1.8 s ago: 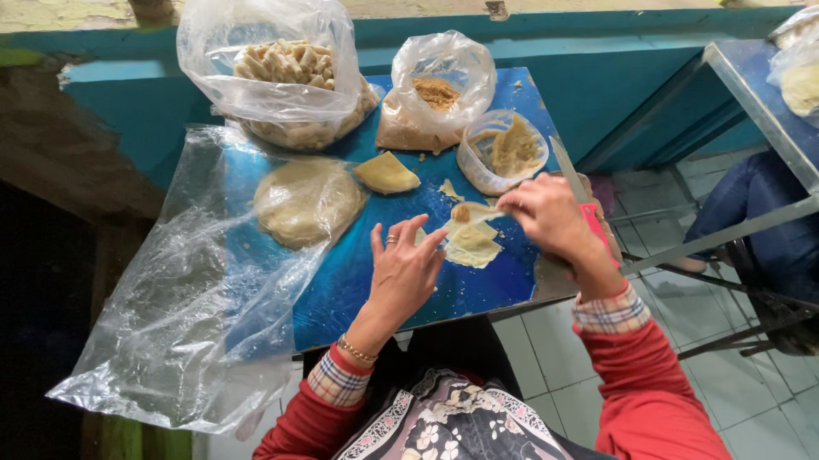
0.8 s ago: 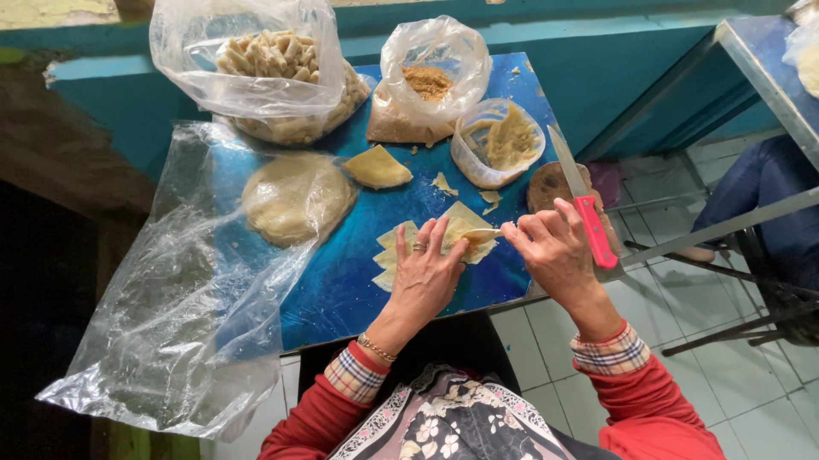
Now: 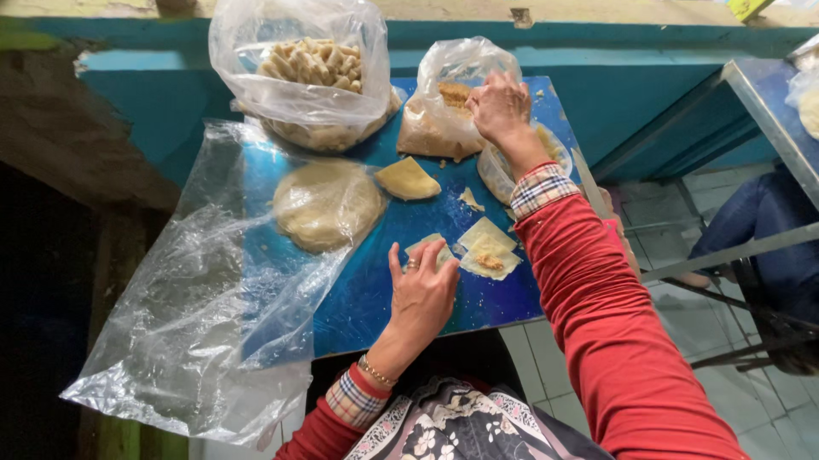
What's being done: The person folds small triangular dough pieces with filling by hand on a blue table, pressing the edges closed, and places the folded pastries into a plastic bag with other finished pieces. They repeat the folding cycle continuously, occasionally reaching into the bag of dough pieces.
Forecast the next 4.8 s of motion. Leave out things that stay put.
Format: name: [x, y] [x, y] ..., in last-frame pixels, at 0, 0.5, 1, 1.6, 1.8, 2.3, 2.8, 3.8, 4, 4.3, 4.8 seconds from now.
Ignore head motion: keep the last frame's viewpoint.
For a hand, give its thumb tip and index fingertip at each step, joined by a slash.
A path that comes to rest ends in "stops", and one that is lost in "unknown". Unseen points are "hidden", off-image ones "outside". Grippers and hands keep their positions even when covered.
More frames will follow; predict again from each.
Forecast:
triangular dough wrapper: [490, 262] [490, 262] [488, 263] [481, 255] [482, 258] [486, 282] [488, 286] [490, 295] stops
left hand: [454, 275]/[453, 266] [462, 264]/[456, 258] [470, 265]/[467, 261] [466, 265]/[470, 265] [468, 267]/[472, 265] [476, 296]/[476, 295] [479, 306]/[477, 302] [477, 308]/[475, 308] [476, 313]/[475, 313] [482, 316]/[478, 314] [484, 302]/[480, 303]
right hand: [470, 99]/[472, 95] [505, 260]/[514, 255] [498, 258]/[506, 253] [485, 276]/[481, 261] [485, 269]/[486, 264] [485, 299]/[492, 295] [486, 303]/[487, 295] [488, 317]/[491, 304] [491, 321]/[491, 309] [489, 314]/[493, 310] [491, 312]/[496, 306]

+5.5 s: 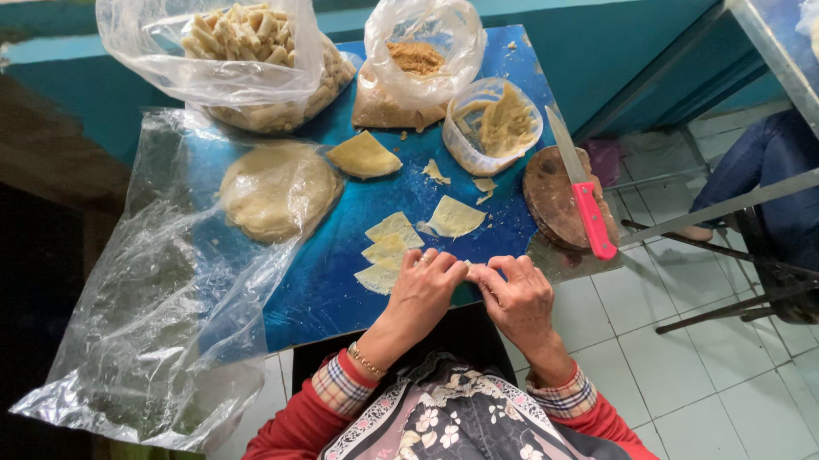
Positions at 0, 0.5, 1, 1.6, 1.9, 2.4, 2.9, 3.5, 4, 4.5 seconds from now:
small pale spoon: hidden hidden hidden hidden [423, 67] [423, 67] hidden hidden [474, 134] [463, 212]
triangular dough wrapper: [467, 267] [468, 246] hidden hidden hidden outside hidden hidden hidden hidden
left hand: [460, 279]/[461, 272] [432, 259]/[444, 230] [440, 240]/[436, 235] [443, 253]/[440, 243] [448, 252]/[444, 244] [455, 254]/[451, 244] [462, 261]/[459, 249] [455, 256]/[452, 247] [434, 246]/[431, 231] [444, 237]/[451, 216]
right hand: [476, 279]/[476, 267] [471, 249]/[469, 228] [427, 26]/[420, 20] [410, 58]/[409, 49] [452, 54]/[454, 46] outside [437, 70]/[437, 65] [438, 66]/[435, 65] [497, 128]/[494, 126] [494, 210]/[481, 198]

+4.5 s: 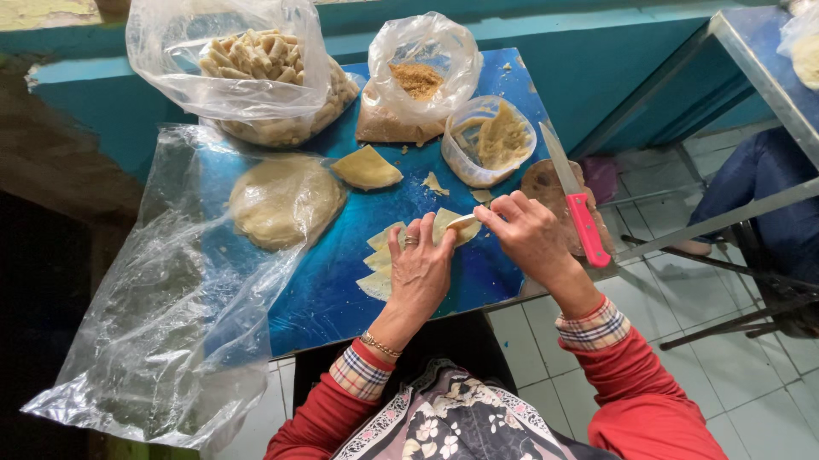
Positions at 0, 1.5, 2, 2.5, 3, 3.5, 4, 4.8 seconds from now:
left hand: [444, 248]/[451, 227] [426, 242]/[424, 240] [429, 249]/[436, 232] [430, 250]/[436, 233] [427, 238]/[427, 237] [431, 236]/[430, 236] [443, 235]/[441, 220] [448, 225]/[448, 216]
right hand: [492, 222]/[479, 210] [498, 171]/[497, 163] [497, 190]/[482, 173] [491, 227]/[454, 211] [477, 222]/[482, 218] [469, 226]/[469, 208] [463, 236]/[461, 212] [466, 217]/[467, 204]

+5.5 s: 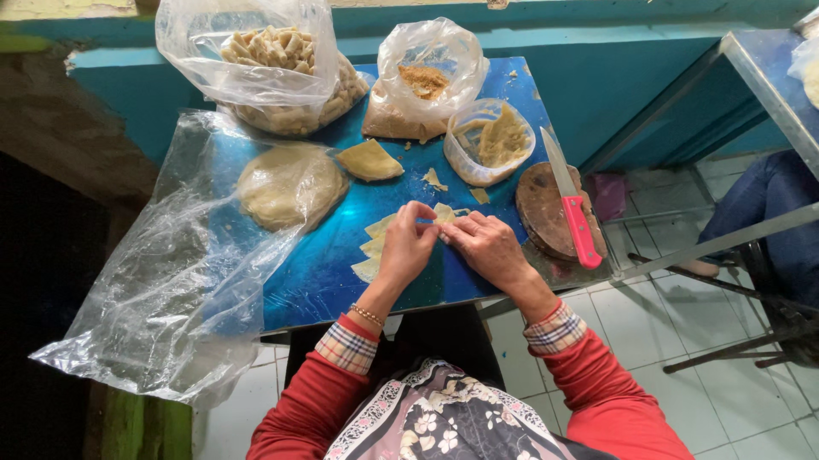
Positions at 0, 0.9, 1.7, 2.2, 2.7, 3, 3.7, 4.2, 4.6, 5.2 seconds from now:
triangular dough wrapper: [444, 216] [444, 246] [447, 251] [448, 252] [448, 252] [450, 250] [451, 248] [451, 220] hidden hidden
left hand: [435, 225]/[432, 216] [439, 256]/[438, 254] [441, 265]/[446, 260] [445, 271]/[448, 265] [446, 261]/[444, 263] [452, 262]/[449, 262] [442, 257]/[448, 252] [380, 261]/[384, 241] [386, 290]/[382, 284] [392, 298]/[386, 280]
right hand: [450, 240]/[445, 228] [448, 260]/[456, 255] [459, 260]/[457, 254] [457, 262]/[462, 258] [454, 265]/[458, 258] [456, 258]/[459, 255] [466, 265]/[456, 246] [459, 225]/[454, 206] [327, 22]/[322, 7] [467, 90]/[461, 82]

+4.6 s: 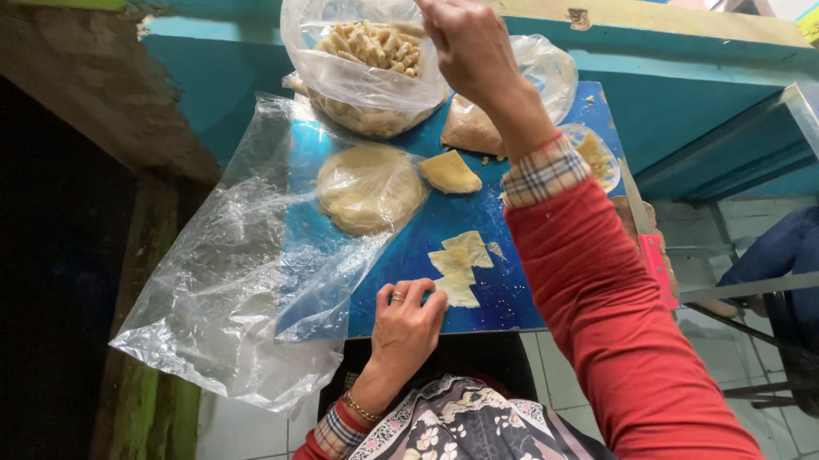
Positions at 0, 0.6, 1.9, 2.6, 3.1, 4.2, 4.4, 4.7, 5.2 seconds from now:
left hand: [443, 305]/[441, 298] [450, 313]/[448, 295] [445, 304]/[444, 285] [444, 295]/[451, 279] [443, 294]/[451, 278] [451, 289]/[453, 266] [450, 292]/[452, 269] [442, 288]/[452, 271] [435, 301]/[439, 290]
right hand: [429, 24]/[425, 8] [535, 108]/[529, 98] [572, 214]/[572, 206] [518, 269]/[501, 257] [495, 289]/[473, 267] [496, 255]/[472, 240] [504, 254]/[479, 232] [519, 235]/[497, 216] [490, 302]/[457, 283]

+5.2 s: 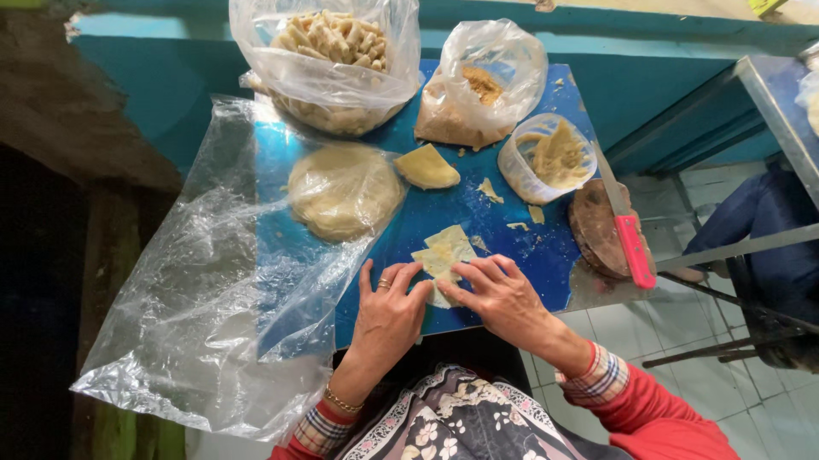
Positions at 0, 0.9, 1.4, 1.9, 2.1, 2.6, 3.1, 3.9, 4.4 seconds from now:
small pale spoon: hidden [475, 81] [479, 83] hidden hidden hidden [503, 79] [450, 284] [468, 270]
left hand: [421, 299]/[425, 288] [426, 306]/[426, 298] [431, 315]/[428, 307] [438, 327]/[432, 322] [438, 324]/[432, 316] [435, 318]/[428, 314] [430, 312]/[426, 308] [435, 304]/[439, 291] [419, 304]/[419, 292]
right hand: [477, 294]/[442, 278] [474, 98]/[487, 99] [480, 93]/[489, 105] [483, 90]/[471, 85] [478, 82]/[466, 80] [473, 83]/[464, 80] [517, 84]/[511, 81] [481, 294]/[463, 276] [499, 271]/[486, 255]

